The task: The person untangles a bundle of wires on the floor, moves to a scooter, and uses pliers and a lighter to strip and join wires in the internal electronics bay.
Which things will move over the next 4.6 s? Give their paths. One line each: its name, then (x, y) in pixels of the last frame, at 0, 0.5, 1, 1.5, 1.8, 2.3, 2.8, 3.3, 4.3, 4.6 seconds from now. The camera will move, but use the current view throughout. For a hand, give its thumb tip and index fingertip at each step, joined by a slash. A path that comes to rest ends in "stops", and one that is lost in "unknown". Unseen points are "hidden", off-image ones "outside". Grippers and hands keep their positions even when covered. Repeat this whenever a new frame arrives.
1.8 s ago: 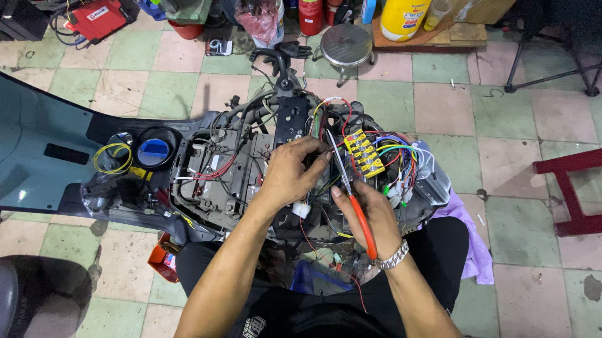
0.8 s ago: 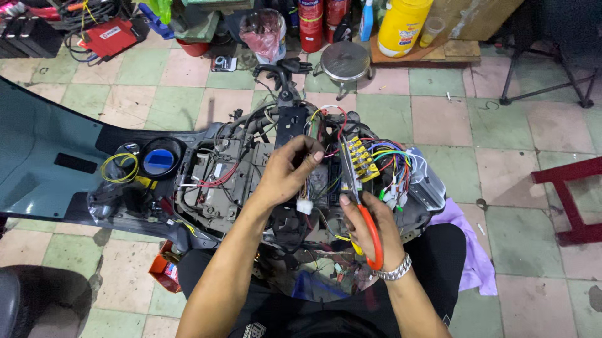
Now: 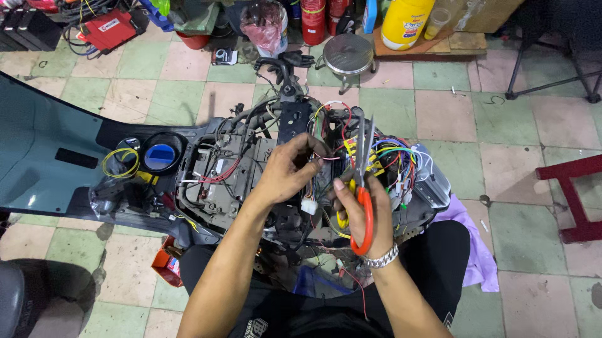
scissors with orange and yellow handles: (360, 184) (370, 160) (360, 172) (352, 194) (351, 182) (349, 180) (355, 187) (372, 189) (345, 201) (338, 185)
left hand: (320, 164)/(322, 154) (319, 171)/(319, 166) (331, 164)/(330, 155) (327, 152)/(326, 145) (327, 152)/(324, 146) (326, 152)/(321, 151) (349, 168)/(329, 160) (335, 163)/(327, 148) (325, 146)/(321, 143) (324, 146)/(320, 144)
right hand: (337, 182)/(340, 184) (346, 160)/(354, 150) (344, 164)/(356, 159) (339, 199)/(360, 198) (335, 189)/(359, 178) (335, 187)/(355, 180) (341, 191)/(353, 191) (353, 195)/(360, 192) (328, 205)/(350, 204) (325, 185)/(345, 186)

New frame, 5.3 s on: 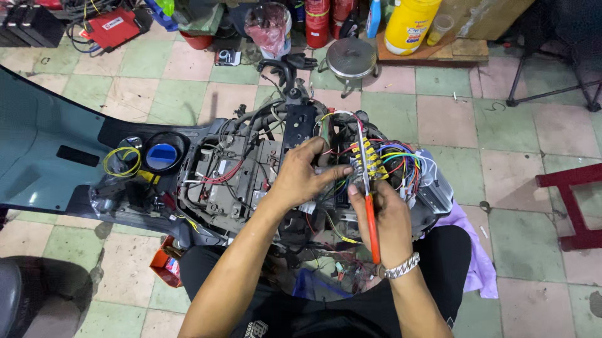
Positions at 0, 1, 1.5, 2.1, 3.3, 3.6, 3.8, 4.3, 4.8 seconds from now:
scissors with orange and yellow handles: (367, 191) (267, 260) (233, 184) (232, 177) stops
small red-orange toolbox: (167, 262) (167, 262) (167, 262) (167, 262) (183, 270) (176, 280) stops
short thin black wire piece: hidden hidden hidden hidden hidden hidden hidden (189, 288) (208, 310)
left hand: (349, 173)/(318, 166) (200, 260)/(218, 270) (175, 300)/(183, 295) (117, 309)/(117, 309) (212, 295)/(209, 289) (216, 259)/(215, 261) (220, 256)/(218, 257) (180, 265)/(176, 264) (175, 289)/(184, 278)
right hand: (351, 188)/(361, 193) (239, 280)/(252, 287) (217, 202)/(223, 184) (137, 318)/(142, 312) (166, 296)/(168, 292) (170, 295)/(172, 289) (163, 293)/(165, 285) (131, 280)/(134, 281) (222, 324)/(223, 323)

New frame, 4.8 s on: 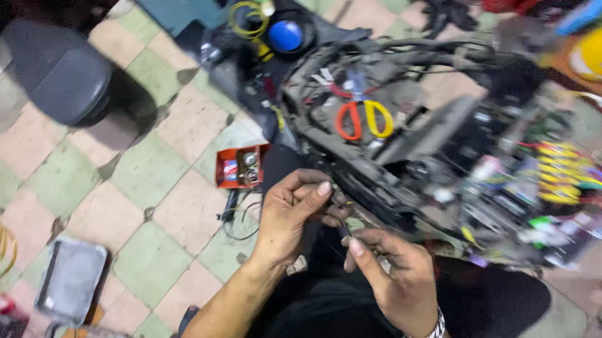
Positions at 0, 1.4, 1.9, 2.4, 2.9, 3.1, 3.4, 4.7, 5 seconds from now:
thin red and white harness wire: hidden hidden hidden (522, 177) (534, 163) (538, 161) (536, 163) (524, 167) (531, 168)
short thin black wire piece: (342, 225) (449, 251) (476, 263) (529, 210) (524, 175) (523, 173) (527, 174) (522, 173) (533, 173)
left hand: (323, 187)/(328, 181) (442, 253)/(439, 235) (493, 269)/(490, 257) (510, 181)/(524, 171) (526, 167)/(533, 152) (539, 165)/(549, 146) (541, 168)/(545, 149) (520, 175)/(530, 162) (530, 170)/(560, 151)
right hand: (353, 247)/(348, 245) (445, 267)/(451, 231) (464, 276)/(450, 261) (534, 221)/(527, 214) (534, 177)/(528, 172) (534, 175)/(529, 170) (535, 176)/(533, 169) (519, 169)/(513, 168) (529, 171)/(521, 171)

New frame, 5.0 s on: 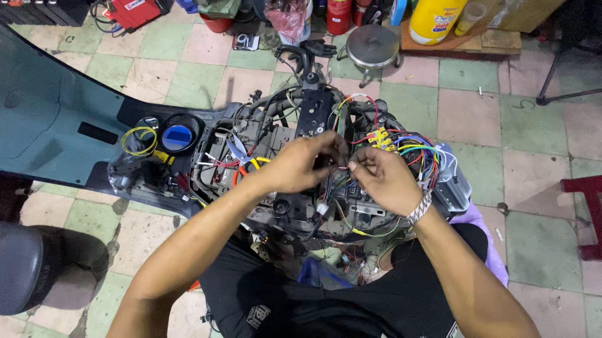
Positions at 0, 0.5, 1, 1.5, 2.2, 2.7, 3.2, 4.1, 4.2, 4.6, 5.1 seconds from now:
left hand: (335, 172)/(342, 151) (343, 171)/(344, 154) (347, 175)/(358, 154) (346, 169)/(338, 147) (342, 171)/(339, 158) (335, 171)/(340, 156) (337, 156)/(321, 153) (333, 174)/(336, 158) (337, 165)/(331, 159) (324, 172)/(337, 158) (335, 156)/(330, 157)
right hand: (350, 167)/(349, 168) (354, 166)/(356, 160) (361, 170)/(358, 155) (356, 170)/(355, 162) (353, 174)/(352, 168) (348, 175)/(351, 164) (345, 163)/(348, 156) (350, 173)/(349, 162) (350, 176)/(345, 164) (351, 167)/(349, 158) (349, 164)/(349, 156)

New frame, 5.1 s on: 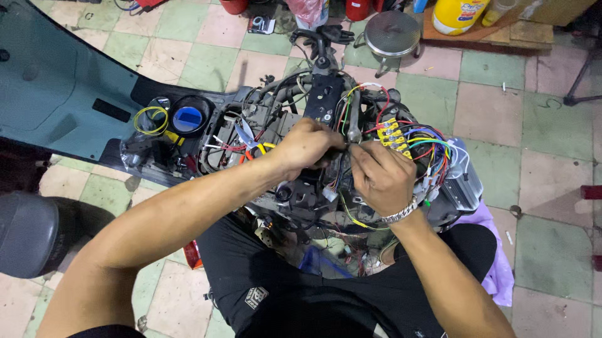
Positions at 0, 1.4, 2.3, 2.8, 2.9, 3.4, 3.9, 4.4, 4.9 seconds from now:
thin red and white harness wire: (346, 146) (349, 151) (352, 175) (339, 176) stops
short thin black wire piece: hidden hidden hidden (342, 214) (338, 225) (335, 228) (334, 222) stops
left hand: (339, 146)/(334, 147) (342, 153)/(345, 147) (350, 173)/(344, 170) (341, 223)/(329, 214) (341, 243)/(334, 240) (333, 251)/(331, 252) (334, 254)/(326, 256) (333, 254)/(325, 258) (323, 255)/(322, 247)
right hand: (352, 155)/(352, 146) (354, 159)/(354, 150) (349, 195)/(343, 196) (349, 213)/(347, 197) (346, 210)/(346, 198) (337, 202)/(336, 205) (330, 193)/(336, 202) (337, 186)/(334, 195) (335, 191)/(338, 198)

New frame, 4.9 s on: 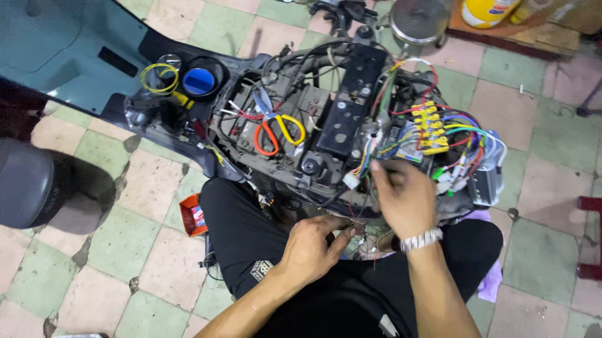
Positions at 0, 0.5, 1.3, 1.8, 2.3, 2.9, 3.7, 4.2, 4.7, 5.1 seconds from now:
dark red lighter: (199, 129) (199, 129) (312, 221) (412, 211) (389, 214) (370, 188) (366, 188) stops
thin red and white harness wire: (369, 153) (369, 153) (369, 153) (369, 153) (369, 153) (368, 145) stops
short thin black wire piece: (365, 198) hidden hidden hidden hidden (372, 154) (362, 157) stops
left hand: (352, 231)/(350, 223) (203, 141)/(203, 142) (284, 221)/(284, 207) (354, 179)/(348, 170) (358, 183)/(351, 177) (376, 168)/(367, 173) (368, 182)/(361, 179) stops
right hand: (370, 168)/(369, 176) (252, 211)/(253, 204) (292, 207)/(302, 186) (396, 180)/(404, 181) (415, 199)/(389, 197) (393, 170)/(377, 166) (381, 166)/(364, 170) (382, 166)/(364, 169) (384, 172)/(370, 170) (384, 161)/(368, 162)

